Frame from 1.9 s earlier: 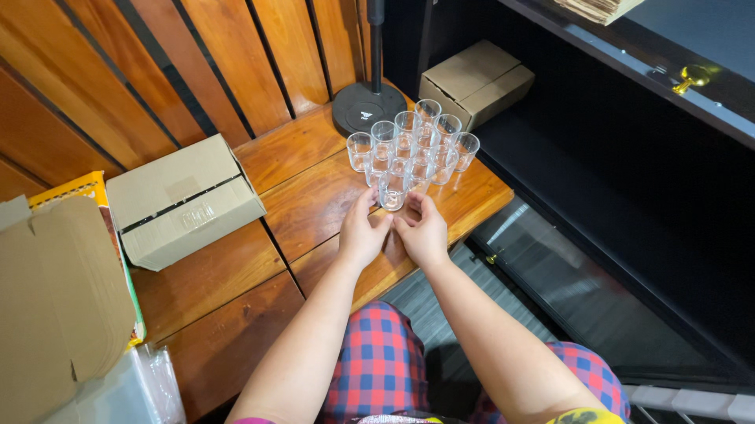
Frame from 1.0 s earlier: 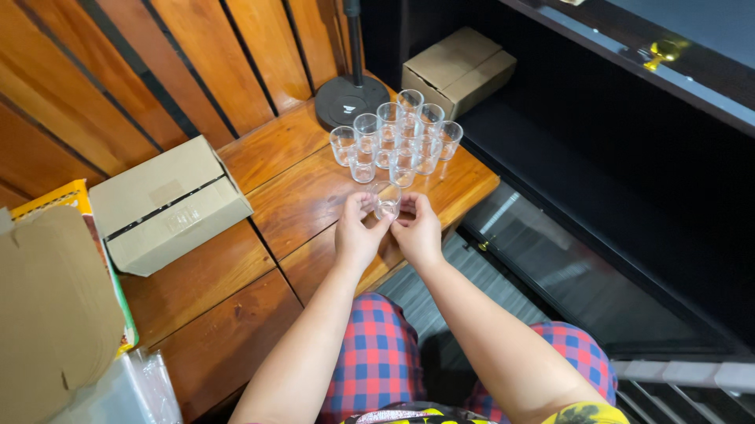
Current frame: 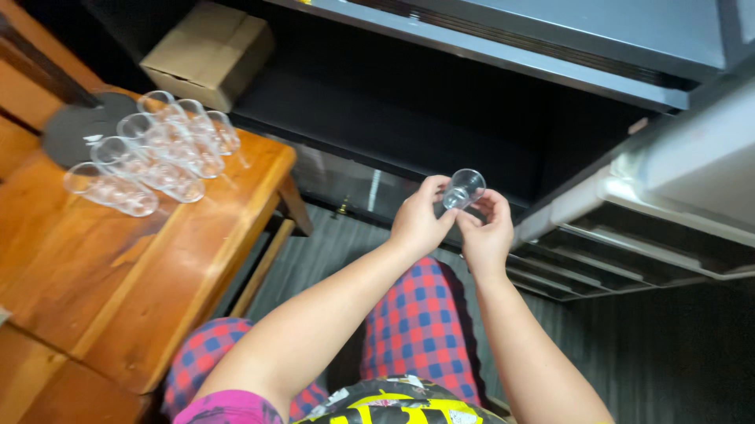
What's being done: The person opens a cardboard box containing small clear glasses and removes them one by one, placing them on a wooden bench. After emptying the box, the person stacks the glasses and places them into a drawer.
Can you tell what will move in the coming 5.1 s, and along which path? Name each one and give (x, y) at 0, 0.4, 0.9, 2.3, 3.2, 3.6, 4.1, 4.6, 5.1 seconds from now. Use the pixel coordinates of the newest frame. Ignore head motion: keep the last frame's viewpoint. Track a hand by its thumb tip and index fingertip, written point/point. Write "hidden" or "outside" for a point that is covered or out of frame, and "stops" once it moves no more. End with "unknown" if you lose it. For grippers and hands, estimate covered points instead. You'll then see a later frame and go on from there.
small clear glass: (462, 191) (510, 186) (523, 178) (527, 179) (529, 164) stops
left hand: (458, 212)/(450, 181) (504, 204)/(502, 177) (516, 194)/(517, 165) (480, 206)/(483, 186) (516, 181)/(523, 160) (508, 190)/(513, 167) (412, 215)/(414, 195) (320, 250)/(315, 228) (228, 220)/(223, 205)
right hand: (458, 212)/(482, 191) (505, 202)/(528, 188) (514, 196)/(541, 185) (505, 211)/(540, 198) (524, 181)/(536, 171) (521, 180)/(529, 174) (414, 212)/(419, 193) (317, 241)/(315, 222) (229, 220)/(229, 196)

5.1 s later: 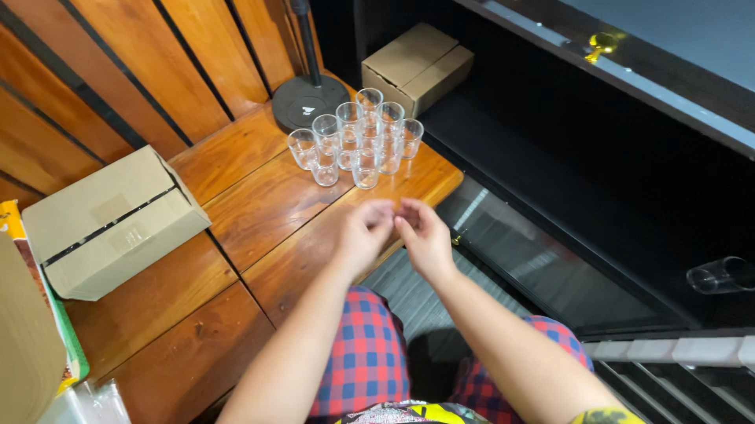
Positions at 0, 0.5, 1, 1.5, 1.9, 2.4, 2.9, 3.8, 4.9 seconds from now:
small clear glass: (365, 168) (365, 168) (365, 178) (365, 179) (365, 180) (365, 180) (368, 180) (442, 205) (703, 290)
left hand: (393, 219)/(394, 205) (358, 197)/(347, 175) (363, 201)/(348, 178) (367, 201)/(347, 170) (364, 199)/(348, 173) (366, 200)/(350, 177) (367, 200)/(351, 178) (440, 227)/(430, 199) (700, 308)/(691, 282)
right hand: (396, 220)/(403, 199) (372, 195)/(383, 170) (364, 199)/(379, 174) (366, 200)/(381, 175) (364, 200)/(380, 179) (366, 202)/(382, 179) (367, 201)/(382, 179) (438, 225)/(460, 205) (679, 300)/(727, 303)

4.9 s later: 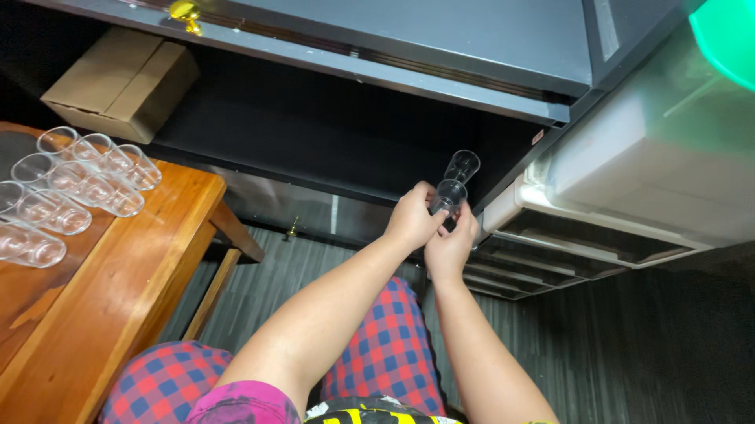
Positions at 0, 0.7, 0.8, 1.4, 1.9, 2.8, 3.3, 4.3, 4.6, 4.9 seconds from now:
small clear glass: (447, 198) (461, 193) (461, 191) (465, 184) (465, 180) (456, 179) stops
left hand: (446, 215)/(436, 196) (457, 208)/(448, 189) (457, 205)/(448, 187) (458, 202)/(450, 183) (455, 200)/(450, 184) (360, 218)/(359, 205) (255, 251)/(249, 235) (9, 283)/outside (22, 282)/outside (20, 282)/outside
right hand: (435, 214)/(465, 200) (429, 226)/(470, 206) (429, 225)/(470, 205) (429, 215)/(474, 196) (431, 210)/(472, 190) (343, 240)/(367, 204) (245, 267)/(253, 232) (67, 279)/(61, 256) (23, 282)/(19, 235) (36, 289)/(13, 232)

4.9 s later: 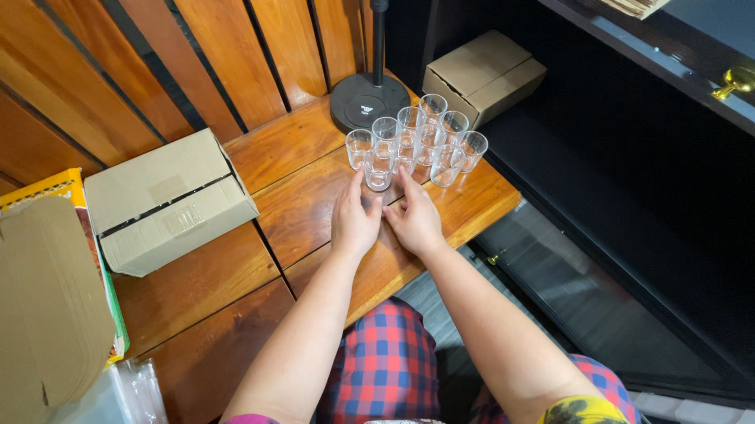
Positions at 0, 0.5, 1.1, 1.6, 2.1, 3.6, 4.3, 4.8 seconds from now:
small clear glass: (377, 172) (381, 178) (390, 189) (391, 189) (400, 193) outside outside outside
left hand: (379, 201)/(362, 169) (382, 202)/(367, 172) (395, 210)/(377, 177) (394, 208)/(379, 178) (405, 213)/(390, 182) outside outside outside
right hand: (385, 211)/(400, 165) (389, 209)/(400, 173) (391, 208)/(409, 180) (391, 207)/(408, 183) (401, 212)/(417, 188) outside outside (753, 386)/outside

